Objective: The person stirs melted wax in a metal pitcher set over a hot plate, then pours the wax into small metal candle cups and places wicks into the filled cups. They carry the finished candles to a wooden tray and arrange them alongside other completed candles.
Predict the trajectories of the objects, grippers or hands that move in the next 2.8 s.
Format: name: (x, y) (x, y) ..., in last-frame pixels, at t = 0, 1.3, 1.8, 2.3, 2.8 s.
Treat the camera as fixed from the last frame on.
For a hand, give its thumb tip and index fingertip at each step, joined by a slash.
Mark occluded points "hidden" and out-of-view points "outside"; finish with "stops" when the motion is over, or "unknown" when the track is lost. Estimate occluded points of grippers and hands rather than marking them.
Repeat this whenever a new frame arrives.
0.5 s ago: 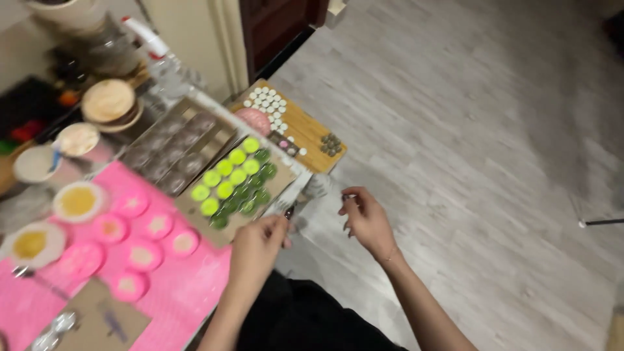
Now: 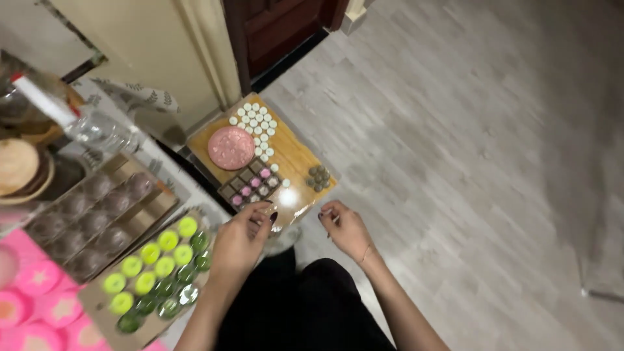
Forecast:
white tealight candle in metal cup: (275, 168) (288, 156) (287, 169) (276, 173) (275, 172)
white tealight candle in metal cup: (264, 158) (264, 158) (264, 158) (290, 150) (278, 173)
left hand: (268, 222)/(266, 207) (283, 174)/(280, 174) (279, 160)/(283, 157) (269, 153)/(272, 153) (270, 153)/(273, 154)
right hand: (322, 216)/(321, 212) (282, 148)/(284, 148) (292, 144)/(283, 141) (291, 145)/(284, 135) (295, 148)/(274, 143)

